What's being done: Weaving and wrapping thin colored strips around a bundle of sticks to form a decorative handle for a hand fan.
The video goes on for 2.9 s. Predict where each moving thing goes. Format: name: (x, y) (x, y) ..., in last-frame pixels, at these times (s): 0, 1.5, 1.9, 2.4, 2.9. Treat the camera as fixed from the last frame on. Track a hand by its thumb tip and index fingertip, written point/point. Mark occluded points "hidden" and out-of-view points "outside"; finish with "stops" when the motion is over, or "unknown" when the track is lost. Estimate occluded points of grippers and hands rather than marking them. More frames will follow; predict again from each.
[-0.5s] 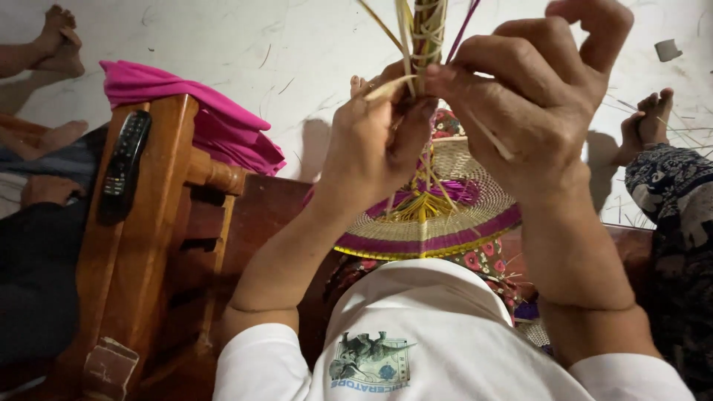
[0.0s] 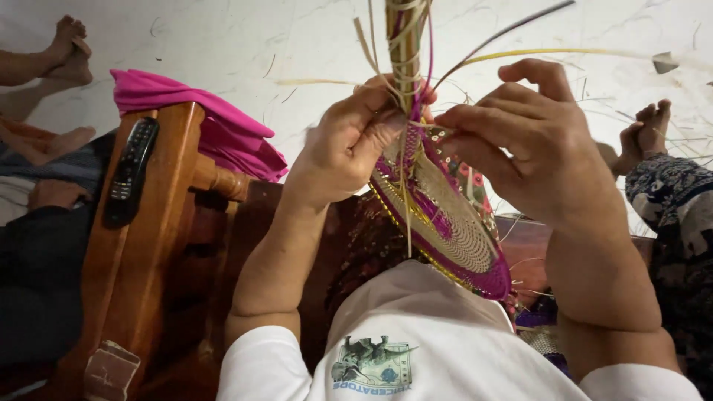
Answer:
woven hand fan with stick-bundle handle: (424, 178) (424, 179) (421, 180) (425, 184) (436, 188)
left hand: (405, 123)/(426, 101) (414, 112)/(419, 111) (414, 112)/(428, 102) (420, 126)/(429, 110) (430, 125)/(436, 110)
right hand: (442, 146)/(443, 126) (426, 136)/(424, 124) (416, 152)/(425, 141) (420, 151)/(423, 148) (439, 108)/(451, 111)

